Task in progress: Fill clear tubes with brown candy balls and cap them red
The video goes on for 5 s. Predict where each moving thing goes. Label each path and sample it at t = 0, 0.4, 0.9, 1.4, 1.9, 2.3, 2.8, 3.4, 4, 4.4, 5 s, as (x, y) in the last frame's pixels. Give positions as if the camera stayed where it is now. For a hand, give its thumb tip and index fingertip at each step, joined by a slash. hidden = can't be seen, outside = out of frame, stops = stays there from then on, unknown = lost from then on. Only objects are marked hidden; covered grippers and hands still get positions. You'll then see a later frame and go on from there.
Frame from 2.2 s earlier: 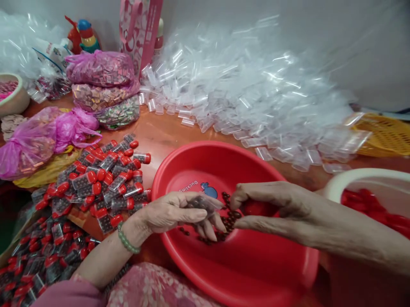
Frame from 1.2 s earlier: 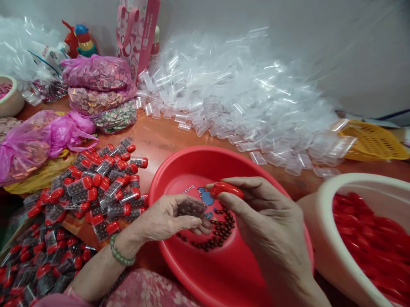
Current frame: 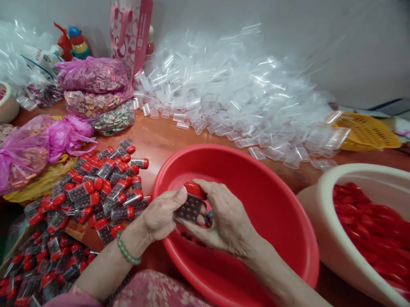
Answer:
red plastic basin: (234, 229) (234, 229) (234, 229) (234, 229) (234, 229) (233, 217) (227, 210) (224, 204) (235, 208) (227, 201) (227, 205)
clear candy tube: (190, 207) (191, 212) (197, 214) hidden hidden hidden hidden hidden hidden hidden hidden
red tube cap: (195, 190) (197, 195) (198, 200) (156, 203) hidden hidden hidden hidden hidden hidden hidden
clear candy tube: hidden hidden hidden hidden hidden hidden hidden (324, 151) (218, 207) (208, 235) (193, 251)
right hand: (180, 214)/(189, 184) (183, 215)/(192, 189) (186, 218)/(187, 193) (189, 218)/(181, 194) (244, 202)/(243, 206) (287, 169)/(274, 170) (248, 146)/(253, 146) (297, 152)/(306, 149) (215, 207)/(228, 210) (194, 226)/(208, 233) (183, 239)/(193, 242)

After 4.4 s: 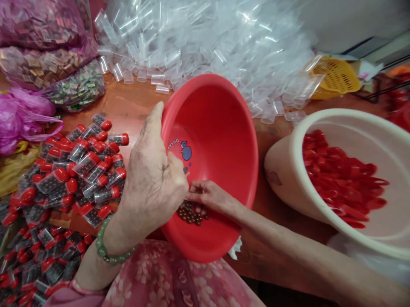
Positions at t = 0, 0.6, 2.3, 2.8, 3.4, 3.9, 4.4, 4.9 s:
red plastic basin: (206, 166) (206, 171) (218, 193) stops
clear candy tube: (191, 200) (178, 218) (194, 182) (190, 186) (185, 190) (176, 180) (172, 177) (179, 179)
red tube cap: hidden hidden hidden hidden (280, 168) (224, 175) (205, 176) (212, 183)
left hand: (166, 154)/(172, 104) (159, 157)/(153, 125) (217, 194)/(210, 185) (213, 197)/(207, 191) (220, 197)/(202, 191) (205, 183)/(190, 175) (196, 177)/(187, 180) (203, 183)/(198, 179)
right hand: (179, 195)/(191, 198) (167, 210)/(178, 210) unknown

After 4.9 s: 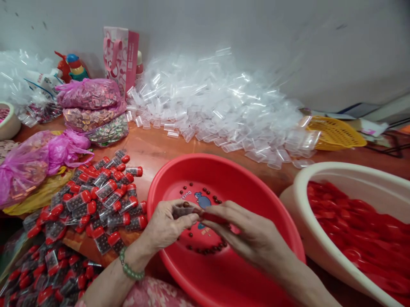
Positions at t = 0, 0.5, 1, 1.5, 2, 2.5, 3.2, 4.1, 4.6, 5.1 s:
clear candy tube: (185, 211) (196, 222) (194, 221) (194, 219) (190, 219) (192, 219) (193, 223) (194, 223) (193, 250) hidden
red tube cap: (215, 218) (231, 211) (218, 213) (202, 209) (197, 209) (196, 208) (195, 212) (195, 214) hidden hidden
left hand: (204, 217)/(203, 214) (217, 232)/(208, 229) (215, 231)/(207, 228) (216, 236)/(205, 237) (213, 231)/(201, 241) (209, 235)/(198, 239) (209, 242)/(212, 238) (210, 250)/(203, 237) (198, 215)/(214, 246) (132, 210)/(138, 233)
right hand: (212, 219)/(200, 211) (224, 213)/(223, 203) (213, 218)/(211, 208) (197, 211)/(199, 205) (200, 214)/(197, 208) (198, 212)/(200, 209) (198, 219)/(198, 212) (187, 231)/(184, 204) (189, 246)/(188, 216) (151, 244)/(133, 219)

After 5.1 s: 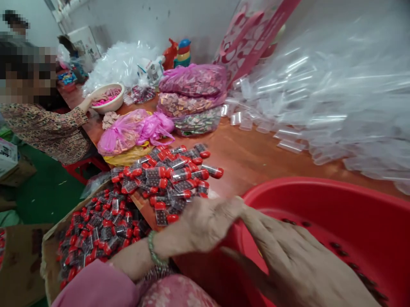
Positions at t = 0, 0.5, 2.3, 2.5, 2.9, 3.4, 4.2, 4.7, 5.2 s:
red plastic basin: (327, 252) (327, 252) (360, 203) (354, 203) (356, 196) (360, 188) (343, 202) (390, 208) outside
clear candy tube: hidden hidden hidden hidden hidden hidden hidden (317, 225) (301, 237)
left hand: (236, 195)/(228, 221) (205, 175)/(194, 161) (256, 171)/(229, 141) (256, 170)/(227, 138) (261, 175)/(235, 131) (253, 167)/(243, 120) (244, 174)/(241, 132) (254, 177)/(256, 136) (303, 189)/(318, 139)
right hand: (241, 241)/(234, 204) (378, 271)/(379, 280) outside outside outside outside outside (302, 226)/(320, 225) (299, 233)/(303, 240)

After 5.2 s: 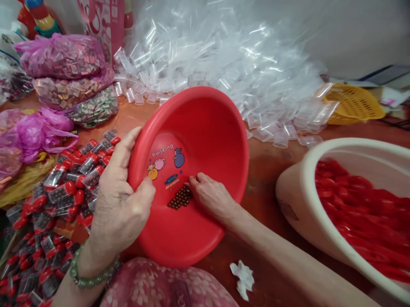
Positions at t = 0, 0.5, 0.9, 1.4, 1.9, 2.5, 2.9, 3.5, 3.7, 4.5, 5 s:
red plastic basin: (188, 176) (202, 179) (206, 175) (206, 173) (205, 175) (207, 190) (210, 198) stops
clear candy tube: (190, 185) (188, 202) (183, 206) (175, 213) (164, 221) (172, 213) (193, 207) (195, 202) stops
left hand: (152, 177)/(144, 130) (169, 184)/(166, 132) (172, 186)/(172, 133) (166, 186)/(163, 135) (160, 181)/(155, 138) (142, 181)/(137, 149) (181, 203)/(176, 168) (200, 212)/(207, 204) (196, 208)/(199, 206) (205, 206)/(209, 199) (215, 215)/(206, 198)
right hand: (188, 184)/(193, 186) (199, 206)/(191, 208) (189, 216)/(180, 216) (173, 228)/(158, 222) (171, 231)/(159, 227) (177, 225)/(164, 210) (196, 217)/(181, 196) (208, 210)/(198, 203) (211, 207)/(204, 205) (220, 198)/(213, 195) (214, 196)/(205, 196)

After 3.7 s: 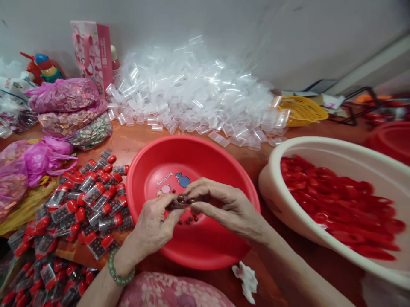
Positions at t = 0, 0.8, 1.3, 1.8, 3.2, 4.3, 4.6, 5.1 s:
clear candy tube: (179, 202) (183, 201) (181, 203) (177, 202) (191, 200) (183, 203) (172, 198) (175, 199)
red tube cap: hidden hidden hidden hidden hidden (223, 204) (204, 214) (197, 212)
left hand: (184, 209)/(188, 208) (191, 206)/(194, 201) (196, 211)/(192, 200) (188, 210)/(193, 202) (193, 203)/(189, 186) (197, 211)/(186, 193) (189, 203)/(180, 197) (188, 208)/(187, 199)
right hand: (192, 205)/(187, 204) (200, 197)/(196, 196) (193, 195)/(186, 196) (184, 199)/(170, 195) (247, 230)/(238, 220) (225, 210)/(218, 198) (207, 220)/(201, 206) (200, 218)/(194, 212)

